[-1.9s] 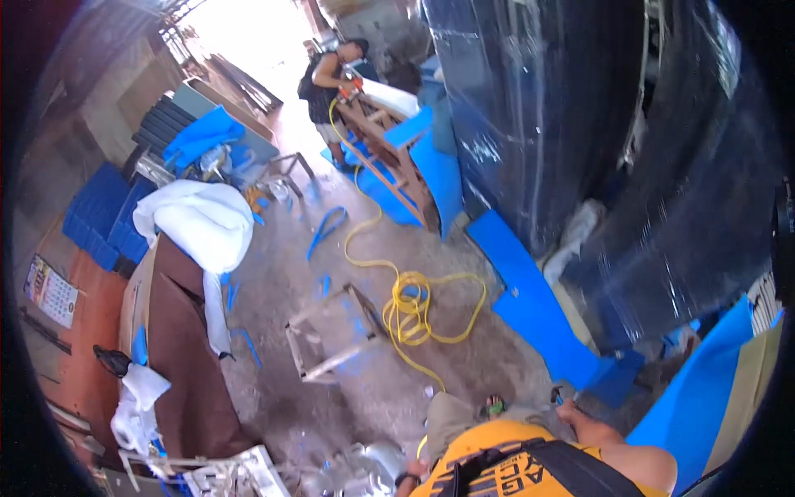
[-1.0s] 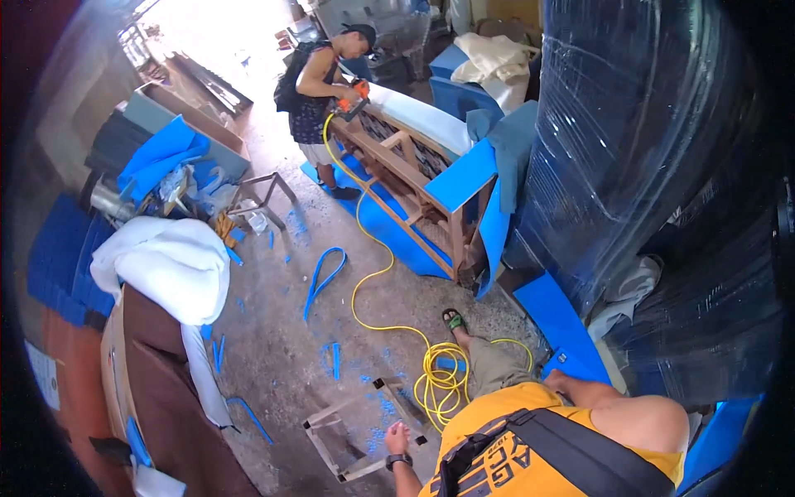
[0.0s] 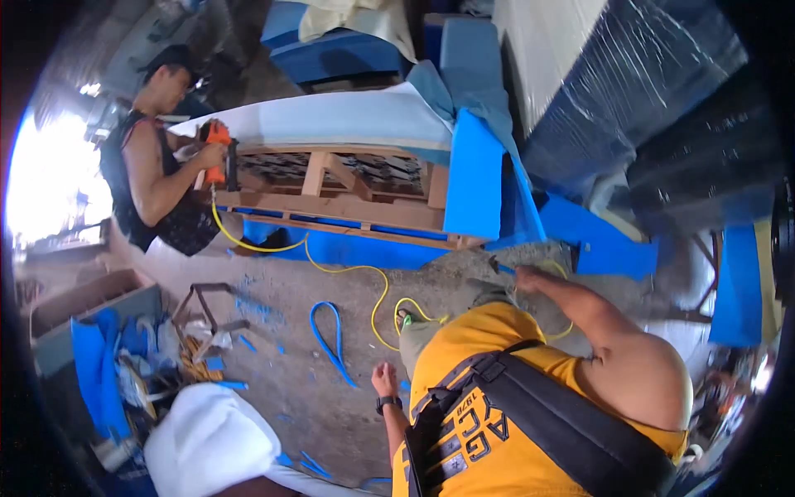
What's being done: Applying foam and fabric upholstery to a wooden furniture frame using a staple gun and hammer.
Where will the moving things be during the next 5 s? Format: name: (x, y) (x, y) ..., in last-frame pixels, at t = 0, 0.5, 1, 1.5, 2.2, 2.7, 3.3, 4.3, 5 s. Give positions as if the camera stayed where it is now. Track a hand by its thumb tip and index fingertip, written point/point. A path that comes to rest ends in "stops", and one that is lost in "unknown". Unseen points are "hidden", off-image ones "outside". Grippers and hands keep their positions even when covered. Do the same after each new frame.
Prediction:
claw hammer with blue handle: (504, 268) (499, 316) (489, 302) (481, 210) (472, 187) (451, 177) (440, 174) (412, 148) (395, 147)
left hand: (385, 363)/(388, 363) (340, 240)/(337, 234) (339, 194)/(336, 193) stops
right hand: (517, 285)/(518, 278) (496, 330)/(503, 327) (489, 320)/(497, 324) (473, 237)/(480, 231) (462, 197)/(471, 195) (457, 194)/(466, 190) (439, 187)/(449, 183) (421, 175)/(433, 171) (402, 169)/(416, 170)

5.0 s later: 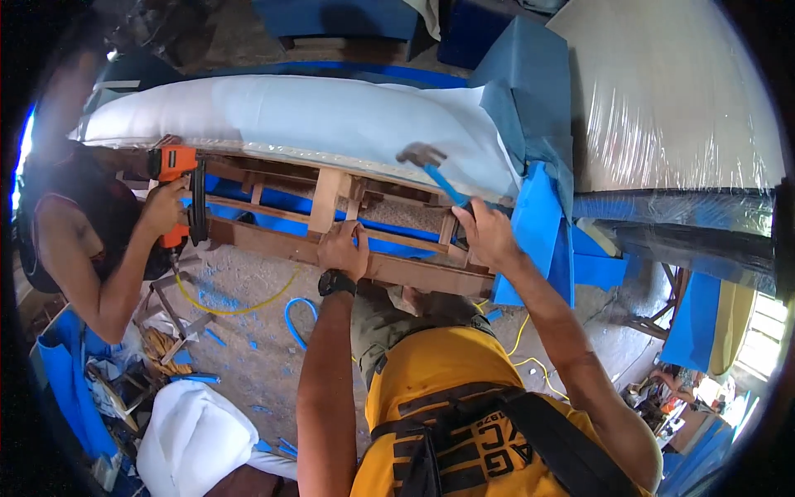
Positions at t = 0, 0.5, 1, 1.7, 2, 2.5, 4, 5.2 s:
claw hammer with blue handle: (445, 184) (444, 183) (422, 187) (402, 173) (399, 153) (374, 166) (522, 239) (448, 216)
left hand: (359, 227)/(355, 225) (361, 230)/(358, 229) (363, 230)/(360, 226) (366, 229)/(362, 226) (368, 230)/(363, 226) (370, 230)/(364, 226) (352, 230)/(350, 226) (313, 226)/(309, 223)
right hand: (454, 218)/(467, 218) (448, 211)/(461, 206) (432, 199)/(444, 194) (411, 189)/(424, 184) (407, 184)/(419, 176) (390, 183)/(403, 171) (522, 264)/(531, 239) (444, 240)/(441, 239)

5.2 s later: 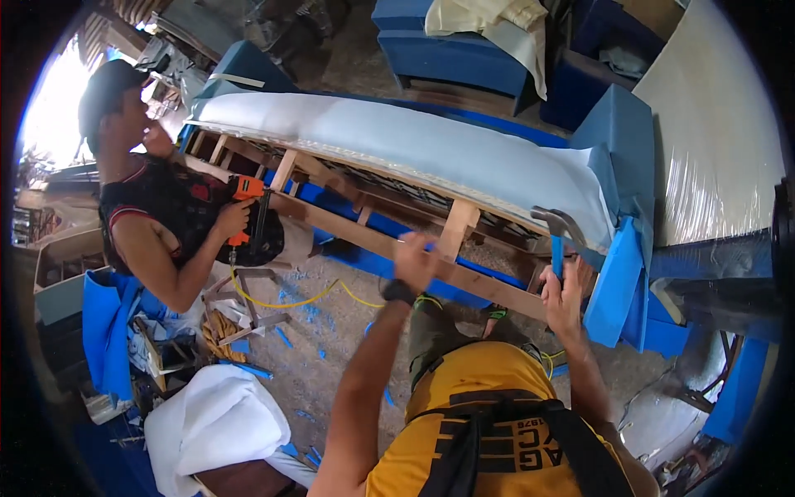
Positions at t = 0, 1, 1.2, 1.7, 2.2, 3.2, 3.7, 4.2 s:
claw hammer with blue handle: (558, 251) (433, 178) (433, 163) (454, 174) (450, 185) (458, 187) (465, 193) (486, 185)
left hand: (437, 246)/(434, 243) (346, 199)/(342, 203) stops
right hand: (553, 270)/(549, 270) (438, 190)/(420, 168) (443, 192)/(431, 165) (449, 189)/(441, 163) (464, 203)/(450, 183) (466, 203)/(453, 179) (477, 209)/(468, 185) (492, 210)/(488, 180)

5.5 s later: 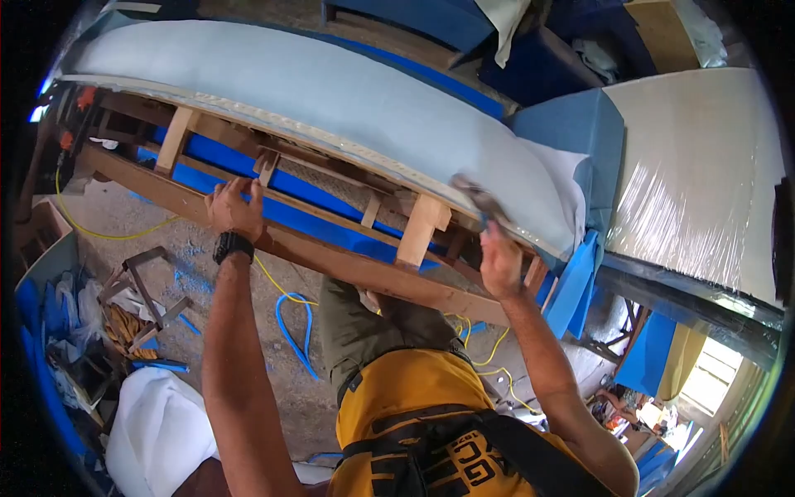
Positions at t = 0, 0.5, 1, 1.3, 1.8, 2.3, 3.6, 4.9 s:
claw hammer with blue handle: (486, 217) (429, 159) (417, 158) (393, 134) (369, 143) (350, 132) (412, 128) (316, 131)
left hand: (255, 182)/(249, 183) (258, 181)/(254, 185) (260, 183)/(255, 185) (262, 183)/(257, 185) (263, 182)/(258, 184) (266, 182)/(262, 186) (306, 112)/(269, 107) (191, 161)/(187, 155)
right hand: (486, 236)/(492, 210) (436, 197)/(427, 167) (414, 177)/(407, 152) (399, 170)/(382, 139) (386, 165)/(370, 137) (372, 153)/(354, 122) (408, 144)/(411, 120) (330, 147)/(322, 123)

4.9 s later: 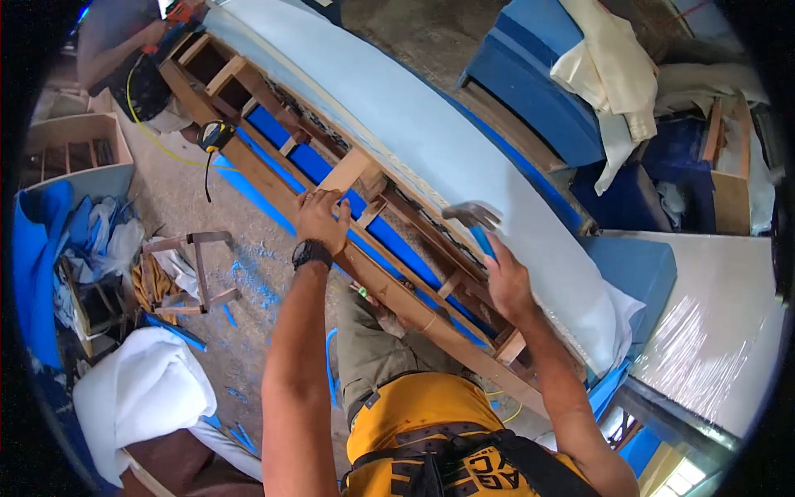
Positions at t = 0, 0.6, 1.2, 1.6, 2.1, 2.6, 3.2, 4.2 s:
claw hammer with blue handle: (482, 239) (429, 179) (460, 149) (482, 161) (478, 199) (466, 207) (498, 221) (518, 229)
right hand: (489, 258)/(489, 234) (447, 201)/(435, 177) (466, 194)/(462, 160) (484, 204)/(487, 170) (473, 218)/(467, 190) (482, 231)/(474, 205) (496, 239)/(496, 210) (512, 253)/(519, 226)

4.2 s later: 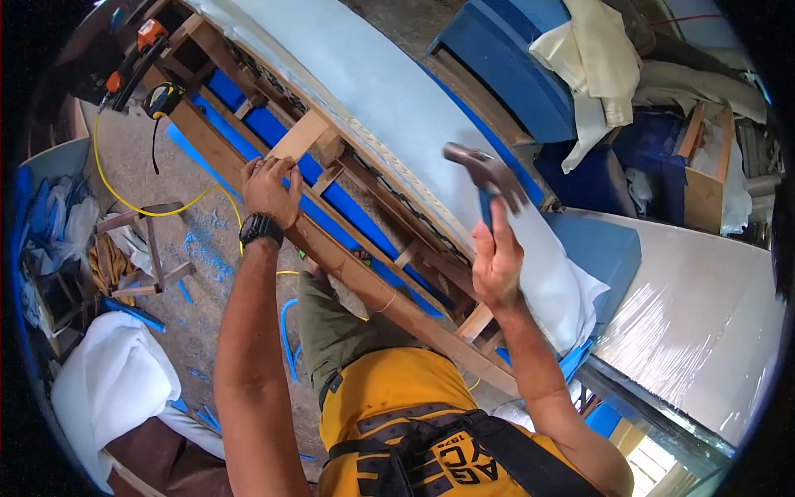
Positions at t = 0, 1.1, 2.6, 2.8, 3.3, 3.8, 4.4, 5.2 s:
claw hammer with blue handle: (488, 204) (498, 233) (515, 261) (485, 256) (506, 263) (527, 291) (506, 273) (459, 261)
right hand: (480, 229)/(489, 201) (491, 251)/(503, 226) (507, 276)/(515, 252) (488, 266)/(489, 241) (504, 279)/(508, 265) (520, 292)/(520, 279) (504, 290)/(508, 277) (452, 277)/(453, 285)

